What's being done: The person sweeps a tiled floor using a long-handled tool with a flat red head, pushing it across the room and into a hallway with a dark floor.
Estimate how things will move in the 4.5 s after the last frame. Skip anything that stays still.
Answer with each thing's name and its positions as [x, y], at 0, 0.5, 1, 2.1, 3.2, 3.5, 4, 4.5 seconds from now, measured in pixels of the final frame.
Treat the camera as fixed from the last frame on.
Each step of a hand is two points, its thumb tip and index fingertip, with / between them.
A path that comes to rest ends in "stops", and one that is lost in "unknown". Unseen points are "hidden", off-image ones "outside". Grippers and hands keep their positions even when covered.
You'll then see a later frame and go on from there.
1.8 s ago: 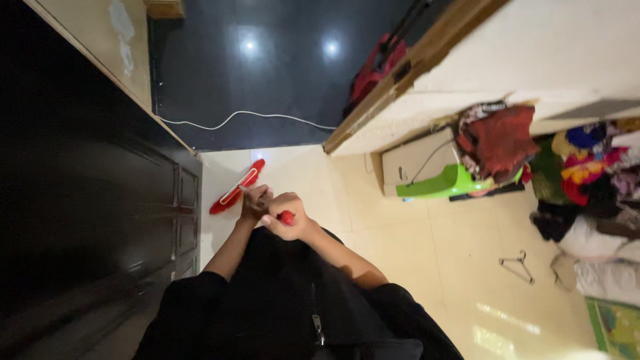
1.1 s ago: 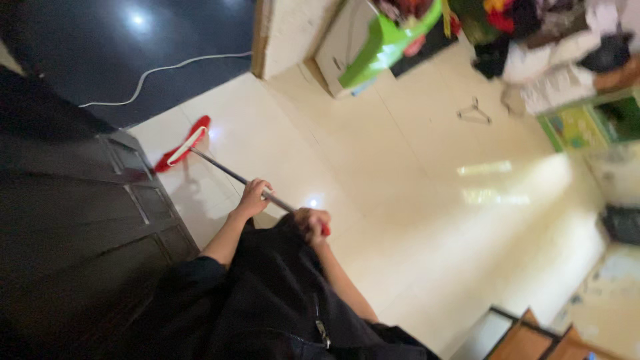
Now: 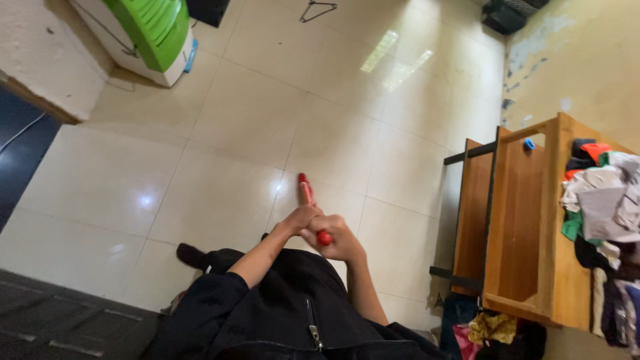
red broom with long metal handle: [310, 203] [212, 198] [186, 146] [231, 43] [222, 140] [317, 186] [315, 263] [235, 238]
left hand: [323, 222]/[321, 225] [242, 196]/[238, 206] [225, 144]/[219, 148] [265, 76]/[255, 87] [255, 167]/[255, 167] [331, 225]/[318, 221] [307, 276]/[304, 270] [257, 252]/[252, 253]
right hand: [304, 233]/[319, 239] [265, 197]/[272, 212] [232, 85]/[239, 106] [237, 26]/[243, 39] [314, 132]/[304, 152] [347, 255]/[335, 273] [253, 298]/[264, 308] [249, 261]/[242, 273]

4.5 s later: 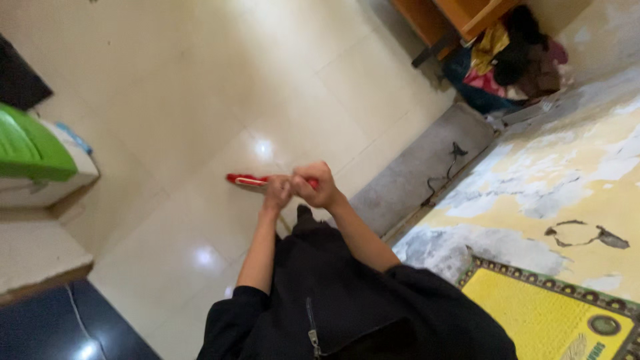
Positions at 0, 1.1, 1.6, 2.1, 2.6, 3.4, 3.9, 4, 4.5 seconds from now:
red broom with long metal handle: [270, 183] [295, 184] [390, 114] [370, 122] [325, 168] [214, 234] [260, 207] [278, 193] [361, 122]
left hand: [294, 178]/[293, 183] [326, 179]/[308, 187] [381, 135]/[381, 128] [364, 140]/[361, 133] [332, 187]/[321, 185] [240, 219]/[232, 228] [295, 200]/[289, 202] [310, 194]/[306, 195] [365, 139]/[365, 134]
right hand: [293, 176]/[299, 188] [363, 192]/[361, 200] [378, 144]/[388, 151] [345, 160]/[356, 166] [298, 217]/[311, 224] [228, 214]/[234, 231] [346, 169]/[344, 193] [375, 160]/[367, 181] [355, 157]/[367, 158]

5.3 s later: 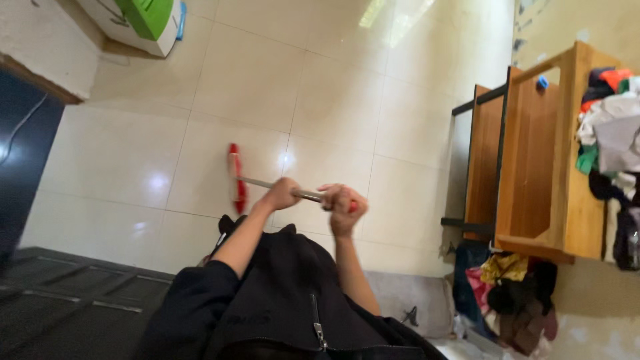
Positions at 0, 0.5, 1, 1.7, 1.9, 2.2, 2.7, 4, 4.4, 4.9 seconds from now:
red broom with long metal handle: [270, 186] [240, 173] [283, 92] [239, 45] [208, 51] [189, 62] [239, 64] [463, 205] [379, 216] [269, 196]
left hand: [302, 194]/[294, 196] [267, 179]/[266, 176] [322, 111]/[322, 113] [271, 67]/[265, 75] [245, 66]/[238, 82] [217, 66]/[213, 71] [251, 57]/[259, 72] [417, 204]/[422, 209] [335, 201]/[334, 208] [264, 183]/[264, 195]
right hand: [347, 185]/[331, 202] [321, 169]/[312, 185] [383, 55]/[372, 83] [243, 40]/[266, 42] [247, 31]/[267, 37] [234, 42]/[248, 50] [287, 44]/[300, 41] [477, 182]/[468, 170] [391, 202]/[385, 184] [345, 195]/[336, 181]

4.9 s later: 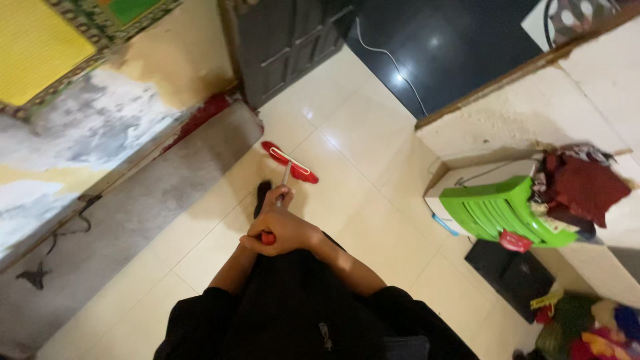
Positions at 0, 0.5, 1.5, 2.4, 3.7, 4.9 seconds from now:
red broom with long metal handle: [284, 184] [328, 108] [365, 80] [253, 291] [382, 119] [303, 82]
left hand: [295, 194]/[286, 187] [329, 127]/[327, 125] [368, 117]/[360, 113] [220, 305]/[223, 299] [366, 160]/[367, 158] [320, 122]/[303, 123]
right hand: [243, 243]/[261, 245] [296, 147]/[303, 148] [345, 112]/[351, 119] [222, 280]/[216, 293] [388, 147]/[373, 152] [283, 88]/[285, 104]

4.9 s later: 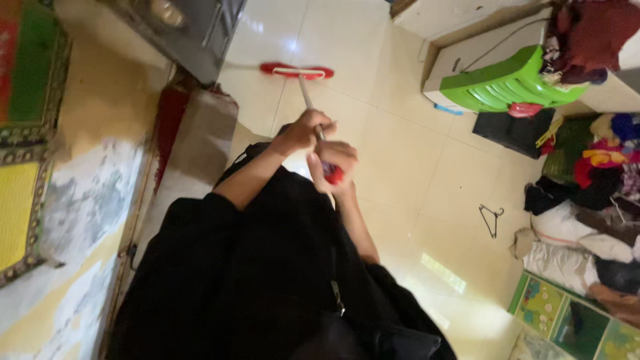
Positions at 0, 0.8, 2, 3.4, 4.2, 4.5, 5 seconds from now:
red broom with long metal handle: [310, 108] [266, 181] [294, 46] outside outside outside outside
left hand: [337, 128]/[317, 134] [291, 194]/[279, 194] [310, 79]/[303, 81] outside outside outside outside
right hand: [313, 155]/[322, 168] [260, 235]/[270, 247] [291, 89]/[293, 107] outside outside outside outside

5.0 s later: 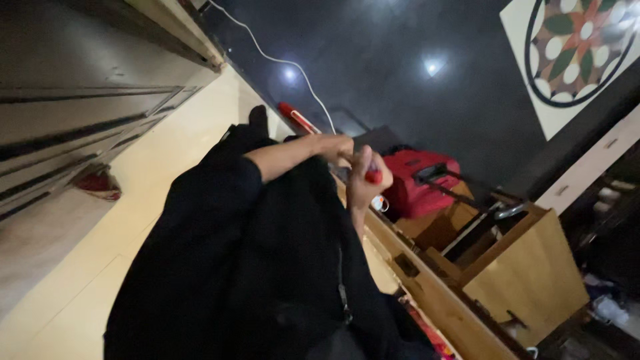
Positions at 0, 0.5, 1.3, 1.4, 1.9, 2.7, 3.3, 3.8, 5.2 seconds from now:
red broom with long metal handle: [325, 141] [319, 122] [310, 111] [329, 126] [351, 136] [340, 74] [383, 6] outside outside
left hand: [345, 165]/[341, 161] [351, 160]/[346, 152] [339, 147]/[337, 140] [358, 167]/[353, 161] [368, 170]/[359, 165] [386, 107]/[367, 107] [416, 24]/[400, 36] outside outside
right hand: [370, 147]/[360, 161] [427, 179]/[408, 195] [391, 164]/[379, 175] [420, 190]/[406, 205] [360, 168]/[358, 172] [426, 136]/[425, 148] [480, 19]/[472, 44] outside outside

